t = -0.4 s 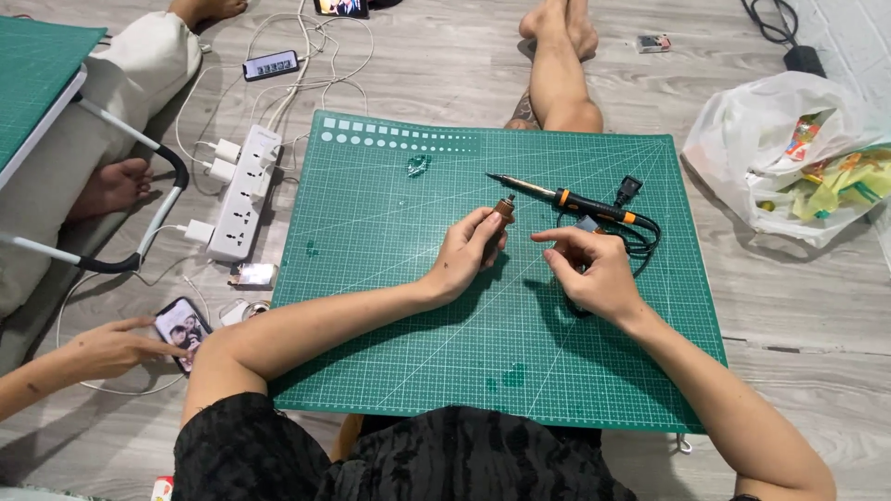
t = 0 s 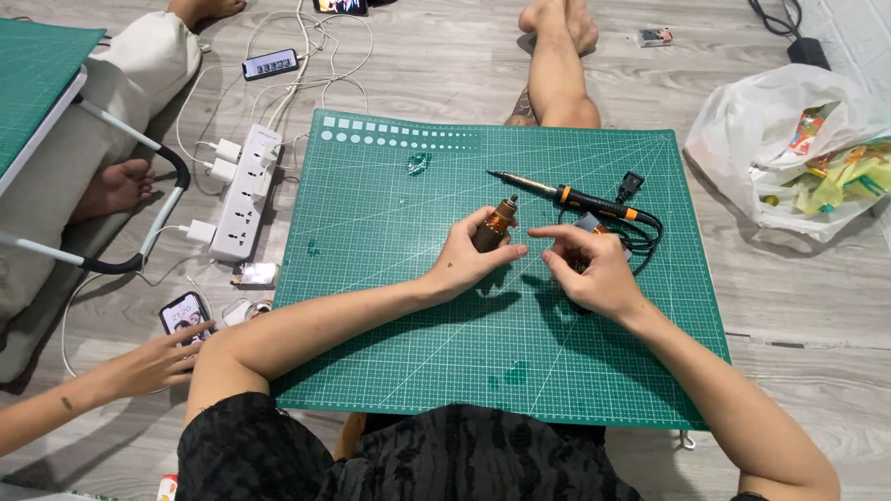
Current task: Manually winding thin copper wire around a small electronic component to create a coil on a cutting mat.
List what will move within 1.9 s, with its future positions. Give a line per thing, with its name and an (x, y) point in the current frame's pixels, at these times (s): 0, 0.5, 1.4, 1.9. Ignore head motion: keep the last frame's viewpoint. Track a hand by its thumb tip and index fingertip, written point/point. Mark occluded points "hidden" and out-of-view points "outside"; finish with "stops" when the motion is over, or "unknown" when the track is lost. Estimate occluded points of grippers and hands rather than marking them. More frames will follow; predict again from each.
dark cylindrical component with copper coil: (494, 227) (496, 229) (510, 243) (508, 246)
left hand: (525, 250)/(517, 224) (528, 251)/(523, 226) (528, 263)/(530, 240) (527, 268)/(531, 245)
right hand: (550, 257)/(532, 235) (535, 266)/(521, 235) (548, 255)/(556, 250) (549, 250)/(526, 223)

